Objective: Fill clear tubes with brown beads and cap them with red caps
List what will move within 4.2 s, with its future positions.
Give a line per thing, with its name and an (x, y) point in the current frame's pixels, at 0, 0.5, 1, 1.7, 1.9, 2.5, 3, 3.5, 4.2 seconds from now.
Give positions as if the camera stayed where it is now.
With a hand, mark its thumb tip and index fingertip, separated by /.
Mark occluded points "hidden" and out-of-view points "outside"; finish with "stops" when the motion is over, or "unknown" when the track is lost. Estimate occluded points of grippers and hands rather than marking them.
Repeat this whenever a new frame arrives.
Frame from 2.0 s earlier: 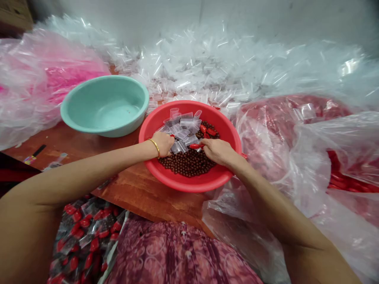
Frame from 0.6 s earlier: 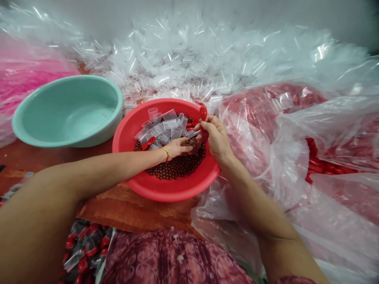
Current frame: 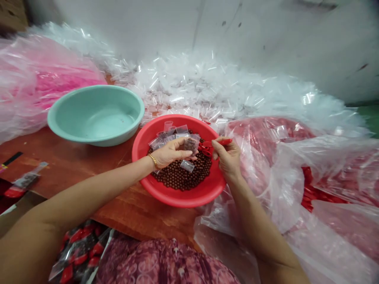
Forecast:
clear plastic tube: (191, 144) (190, 151) (187, 151) (190, 160) (190, 166) hidden hidden hidden hidden
red cap: (224, 142) (198, 146) (194, 147) (197, 159) (196, 165) hidden hidden hidden hidden
clear plastic tube: hidden hidden hidden hidden hidden hidden hidden (192, 167) (184, 174)
red cap: hidden hidden hidden hidden hidden hidden (201, 145) (196, 140) (196, 137)
left hand: (195, 156)/(197, 145) (195, 160)/(196, 153) (196, 161)/(194, 153) (191, 169)/(189, 165) (188, 171)/(189, 165) unknown
right hand: (212, 141)/(214, 144) (201, 151)/(204, 148) (197, 156)/(192, 145) (203, 134)/(187, 135) (189, 141)/(183, 136) (198, 153)/(199, 154) (205, 149)/(205, 149) (205, 145)/(203, 142) (205, 142)/(200, 142)

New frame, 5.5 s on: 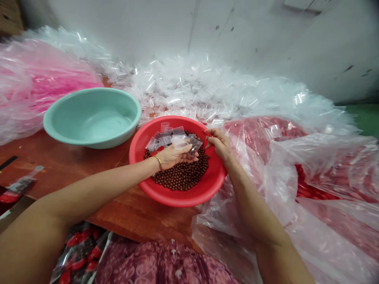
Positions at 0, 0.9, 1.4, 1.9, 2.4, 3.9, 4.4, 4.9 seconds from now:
clear plastic tube: (193, 145) (197, 153) (195, 149) (196, 152) (195, 151) (188, 142) (45, 202) hidden
red cap: (208, 133) (210, 147) (211, 129) (203, 135) (196, 140) (194, 137) (51, 193) hidden
left hand: (196, 146)/(195, 147) (200, 151)/(196, 154) (199, 148)/(197, 151) (203, 157)/(198, 154) (200, 155)/(197, 156) (194, 143)/(196, 131) (57, 181)/(63, 173) unknown
right hand: (207, 138)/(205, 133) (199, 148)/(200, 146) (208, 134)/(203, 137) (201, 132)/(205, 146) (198, 136)/(194, 144) (182, 155)/(193, 128) (201, 149)/(201, 150) (198, 149)/(199, 147)

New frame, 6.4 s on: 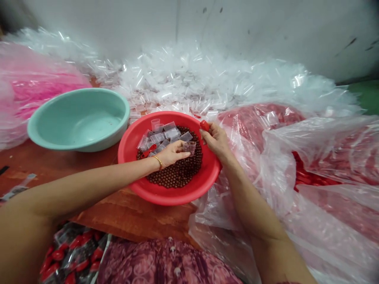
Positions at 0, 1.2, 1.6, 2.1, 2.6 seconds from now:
clear plastic tube: (189, 148) (183, 146) (183, 147) (180, 150) (187, 157)
red cap: (204, 126) (199, 141) (191, 140) (186, 145) (194, 153)
left hand: (191, 155)/(191, 147) (187, 152)/(187, 149) (186, 152)/(185, 153) (185, 158)/(183, 153) (187, 168)/(186, 164)
right hand: (200, 130)/(199, 129) (196, 140)/(197, 145) (190, 144)/(188, 140) (190, 155)/(181, 138) (198, 144)/(188, 145)

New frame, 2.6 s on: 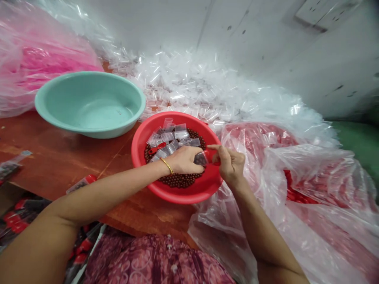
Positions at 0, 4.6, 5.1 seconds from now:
clear plastic tube: hidden (195, 144) (185, 136)
left hand: (200, 169)/(199, 166) (199, 153)/(198, 143) (191, 146)/(191, 137)

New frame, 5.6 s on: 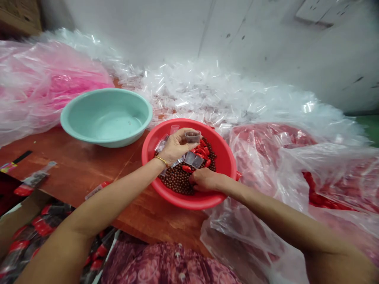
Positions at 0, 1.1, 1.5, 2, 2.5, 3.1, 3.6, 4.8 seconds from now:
clear plastic tube: (192, 137) (195, 141) (192, 139) (198, 146) (196, 153) (198, 159) (203, 167) hidden
red cap: hidden hidden hidden (208, 135) (204, 150) (204, 157) (209, 166) hidden
left hand: (200, 145)/(198, 134) (204, 148)/(203, 141) (194, 150)/(195, 138) (205, 154)/(204, 147) (201, 161)/(200, 157) (201, 166)/(198, 163) (203, 175)/(202, 170) (156, 178)/(155, 177)

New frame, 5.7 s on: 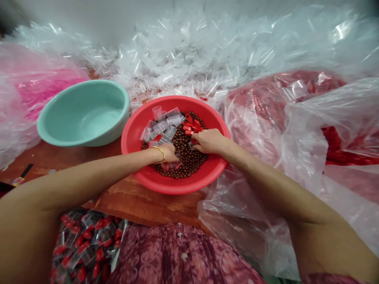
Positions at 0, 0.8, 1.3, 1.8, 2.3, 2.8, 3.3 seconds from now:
red cap: hidden (199, 118) (199, 117) (187, 126) (187, 130) (176, 123) (191, 134)
right hand: (194, 146)/(194, 140) (194, 124)/(197, 121) (198, 121)/(195, 122) (191, 119)/(201, 118) (192, 135)/(186, 131) (181, 127)/(180, 124) (186, 141)/(180, 133)

